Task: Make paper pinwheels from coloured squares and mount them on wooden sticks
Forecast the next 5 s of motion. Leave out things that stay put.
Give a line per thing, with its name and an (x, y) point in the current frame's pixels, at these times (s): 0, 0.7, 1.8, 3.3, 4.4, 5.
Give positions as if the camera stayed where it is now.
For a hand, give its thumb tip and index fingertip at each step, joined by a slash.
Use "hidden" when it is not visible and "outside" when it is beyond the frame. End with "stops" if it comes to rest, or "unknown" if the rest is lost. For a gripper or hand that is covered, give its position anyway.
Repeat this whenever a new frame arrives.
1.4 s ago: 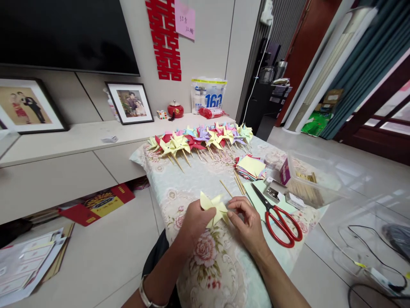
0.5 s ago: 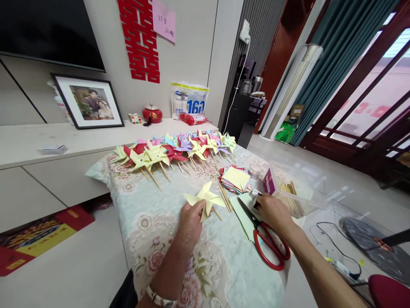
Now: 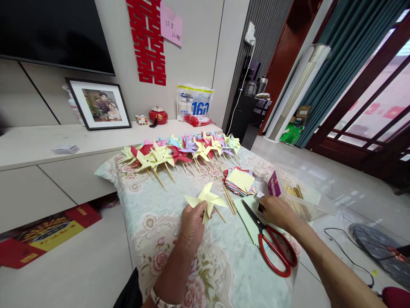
left hand: (209, 201)/(208, 202) (208, 201)/(208, 202) (209, 201)/(209, 202) (202, 200)/(199, 199) (205, 200)/(203, 201) (204, 200)/(204, 202)
right hand: (268, 208)/(263, 210) (266, 208)/(264, 212) (269, 204)/(269, 210) (209, 207)/(211, 212) (213, 209)/(212, 214) (225, 198)/(228, 200)

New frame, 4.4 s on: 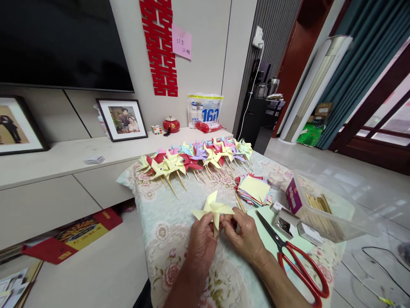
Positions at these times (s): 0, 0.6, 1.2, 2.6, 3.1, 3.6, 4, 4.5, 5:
yellow paper pinwheel: (213, 209) (213, 210) (213, 213) (218, 216) (219, 216) (221, 216) stops
left hand: (216, 212)/(214, 211) (215, 211)/(215, 213) (217, 215)/(215, 217) (223, 219)/(221, 221) (223, 219)/(220, 221) (225, 220)/(223, 222) (225, 219)/(221, 218) (225, 219)/(223, 216) (225, 219)/(224, 214)
right hand: (225, 221)/(225, 226) (238, 210)/(241, 212) (233, 216)/(233, 220) (227, 216)/(226, 222) (226, 216)/(227, 223) (226, 216)/(229, 194) (225, 216)/(229, 198) (225, 216)/(228, 200) (225, 216)/(227, 202)

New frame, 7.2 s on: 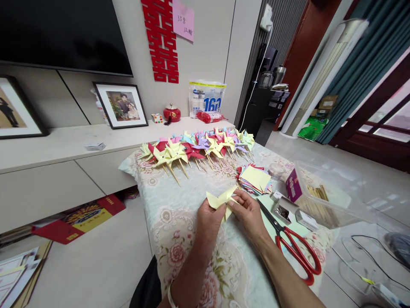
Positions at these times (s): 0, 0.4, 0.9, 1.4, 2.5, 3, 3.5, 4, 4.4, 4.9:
yellow paper pinwheel: (224, 200) (224, 200) (222, 201) (222, 218) (230, 287) (242, 299) outside outside outside outside
small gold thumbtack: hidden hidden hidden hidden hidden hidden hidden hidden (236, 280) outside
left hand: (228, 203)/(224, 197) (229, 202)/(224, 197) (226, 201)/(221, 199) (228, 220)/(226, 214) (236, 290)/(225, 288) outside/(239, 303) (194, 281)/(208, 260) (233, 306)/outside (236, 288)/(237, 290) outside
right hand: (229, 200)/(229, 192) (231, 201)/(229, 196) (237, 197)/(231, 189) (247, 198)/(238, 195) outside/(244, 272) (247, 305)/(243, 301) outside outside outside outside

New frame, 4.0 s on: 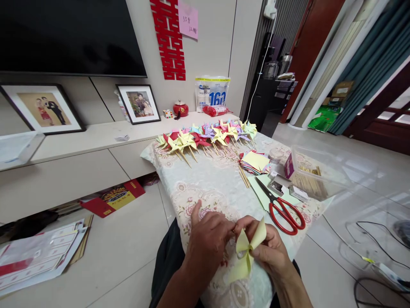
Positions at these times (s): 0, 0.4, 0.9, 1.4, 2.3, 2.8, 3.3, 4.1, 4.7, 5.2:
yellow paper pinwheel: (249, 249) (255, 250) (254, 253) (256, 253) (258, 251) (259, 251) (259, 250) (258, 249) (258, 250) (259, 252)
small gold thumbtack: hidden (230, 214) (240, 224) (245, 229) (248, 235) (247, 236) (247, 236) (246, 235) hidden hidden
left hand: (228, 229)/(235, 233) (230, 217)/(231, 220) (243, 227)/(240, 231) (246, 233)/(246, 235) (245, 236)/(246, 242) (242, 236)/(246, 244) (240, 236)/(246, 243) (237, 237)/(246, 243) (237, 240)/(248, 246) (237, 243)/(249, 248)
right hand: (254, 253)/(251, 245) (260, 253)/(260, 252) (253, 245)/(248, 251) (253, 242)/(249, 246) (253, 239)/(249, 246) (254, 240)/(248, 246) (253, 240)/(249, 245) (253, 239)/(250, 242) (252, 241)/(250, 246) (258, 243)/(256, 245)

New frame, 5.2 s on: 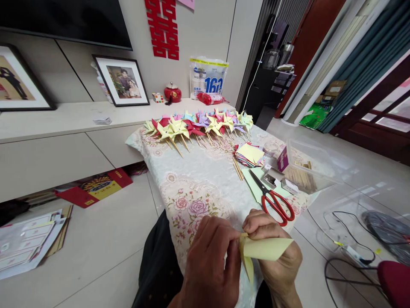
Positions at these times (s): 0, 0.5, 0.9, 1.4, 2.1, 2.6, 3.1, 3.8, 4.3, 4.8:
yellow paper pinwheel: (255, 249) (257, 250) (255, 245) (251, 246) (218, 216) (209, 211) (209, 214) (210, 212) (217, 214) (200, 203)
left hand: (232, 239)/(244, 244) (233, 242)/(245, 248) (232, 243)/(247, 248) (230, 246)/(247, 252) (226, 225)/(222, 222) (218, 211)/(213, 217) (221, 213)/(214, 219) (211, 214)/(210, 218) (210, 216)/(214, 222) (206, 207)/(209, 209)
right hand: (254, 239)/(252, 241) (256, 239)/(255, 243) (254, 238)/(255, 233) (246, 239)/(251, 248) (222, 216)/(220, 217) (230, 210)/(225, 198) (233, 211)/(220, 206) (226, 215)/(227, 210) (219, 207)/(235, 223) (226, 225)/(219, 213)

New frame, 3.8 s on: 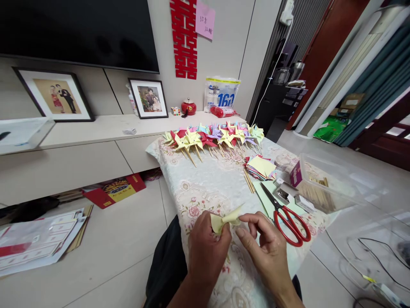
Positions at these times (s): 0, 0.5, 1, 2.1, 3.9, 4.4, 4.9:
yellow paper pinwheel: (226, 221) (233, 224) (217, 212) (213, 202) (205, 141) stops
thin wooden stick: hidden hidden (215, 234) (220, 227) (209, 152) stops
left hand: (224, 224)/(222, 228) (224, 226)/(227, 233) (219, 217)/(222, 219) (225, 215)/(224, 217) unknown
right hand: (240, 226)/(240, 221) (233, 218)/(248, 235) (239, 237)/(233, 224) (225, 236)/(222, 244) (211, 155)/(211, 160) (209, 157)/(209, 160) (217, 166)/(213, 164)

